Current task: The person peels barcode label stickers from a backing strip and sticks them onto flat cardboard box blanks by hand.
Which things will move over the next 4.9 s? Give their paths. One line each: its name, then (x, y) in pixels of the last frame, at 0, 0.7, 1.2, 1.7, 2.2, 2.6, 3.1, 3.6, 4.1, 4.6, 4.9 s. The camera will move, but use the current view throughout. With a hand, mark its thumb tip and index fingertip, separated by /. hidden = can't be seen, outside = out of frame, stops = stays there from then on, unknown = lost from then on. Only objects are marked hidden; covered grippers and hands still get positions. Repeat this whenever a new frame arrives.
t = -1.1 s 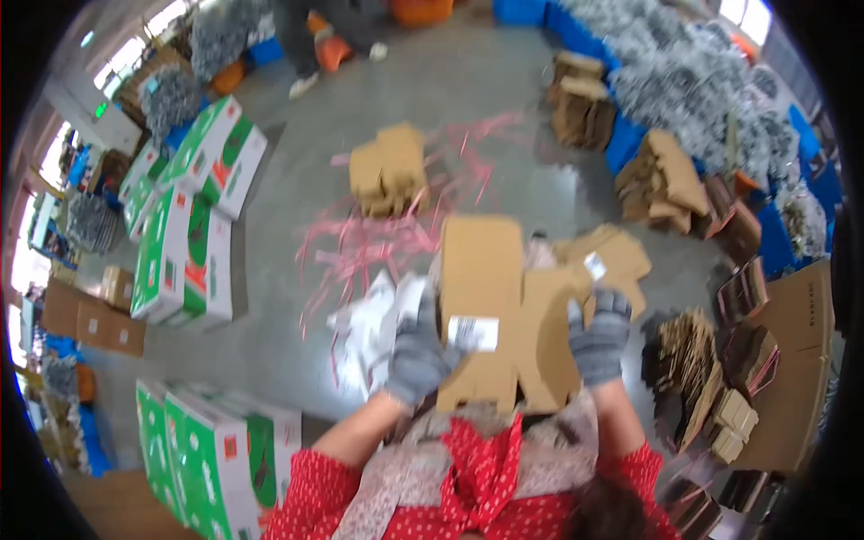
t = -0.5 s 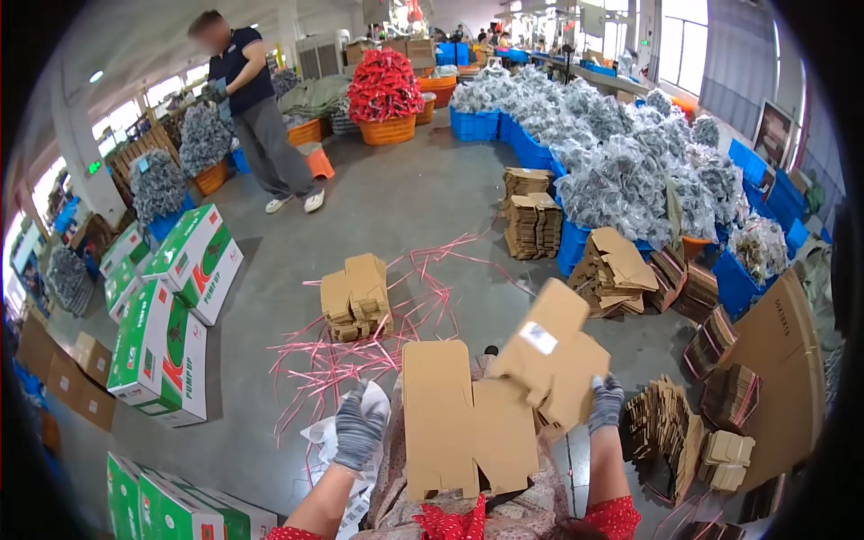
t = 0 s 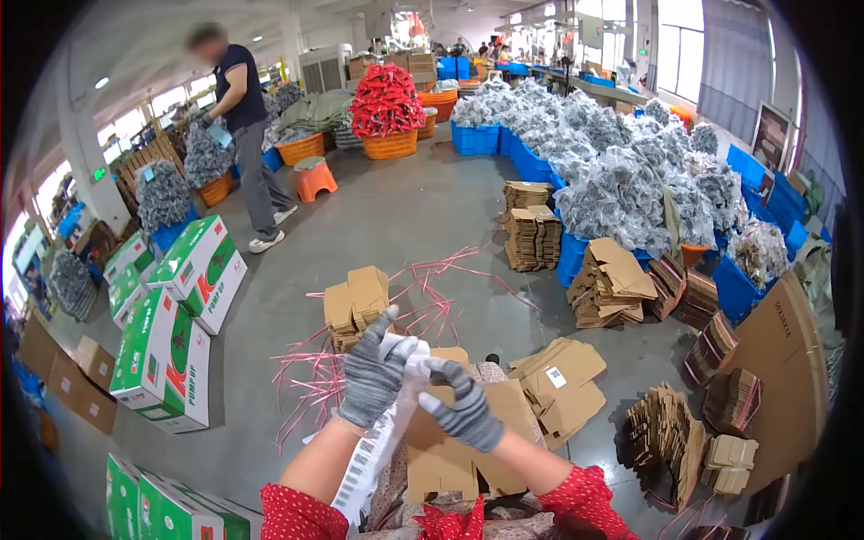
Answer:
flat cardboard box blank: (468, 432) (468, 432) (468, 432) (461, 427) (468, 427) (559, 368) (555, 388) stops
white label backing strip: (382, 425) (363, 420) (352, 448) (348, 428) (350, 432) (353, 436) (379, 420) (373, 430) (370, 433) (344, 445) (343, 438)
white barcode sticker: hidden (394, 402) (448, 434) (437, 439) (442, 437) (551, 340) (546, 380) stops
white barcode sticker: hidden hidden hidden hidden hidden hidden hidden (405, 373) (401, 385) (444, 421) (439, 434)
left hand: (410, 343)/(392, 312) (370, 345)/(371, 332) (374, 420)/(354, 398) (423, 440)/(389, 407) (438, 426)/(398, 406) (384, 405)/(371, 387) (401, 350)/(387, 320) (399, 362)/(396, 346) (393, 366)/(391, 350) (348, 398)/(327, 378) (402, 428)/(367, 405)
right hand: (421, 393)/(428, 366) (401, 419)/(395, 403) (464, 426)/(461, 426) (458, 418)/(469, 406) (525, 421)/(539, 403) (599, 381)/(604, 377) (433, 396)/(436, 384) (416, 392)/(416, 373) (412, 402)/(413, 387) (460, 417)/(458, 414) (450, 423)/(450, 422)

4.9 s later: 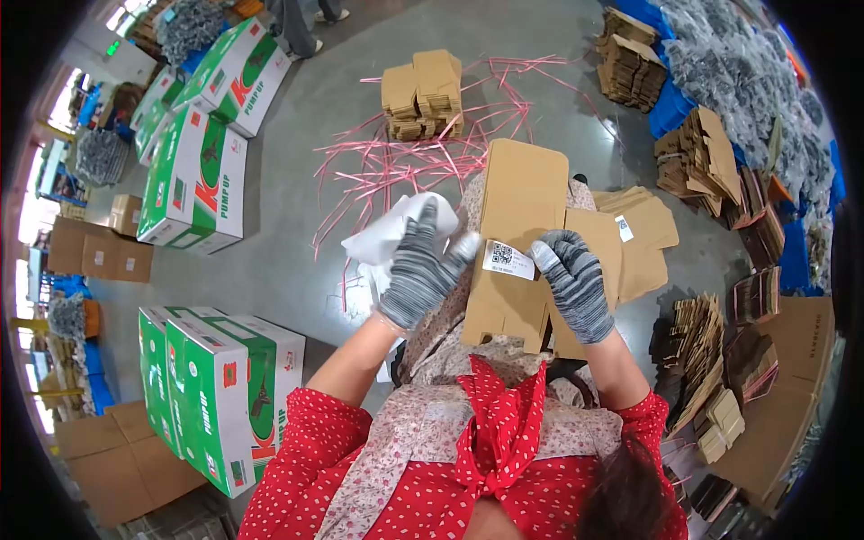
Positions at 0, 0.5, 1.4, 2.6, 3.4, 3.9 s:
flat cardboard box blank: (537, 254) (537, 254) (636, 240) stops
white label backing strip: (391, 250) (393, 244) (404, 264) (427, 248) (393, 261) (402, 240)
white barcode sticker: (510, 259) (507, 260) (632, 217) (625, 224) stops
white barcode sticker: hidden hidden hidden (474, 198) (512, 267) (510, 256)
left hand: (472, 244)/(429, 206) (519, 255)/(473, 193) (431, 191)/(414, 157) (476, 151)/(473, 127) (464, 225)/(421, 179) (497, 258)/(451, 205)
right hand: (538, 252)/(537, 251) (609, 242)/(630, 232) (672, 279)/(683, 276) (498, 222)/(509, 191) (541, 257)/(546, 259) (589, 234)/(608, 224)

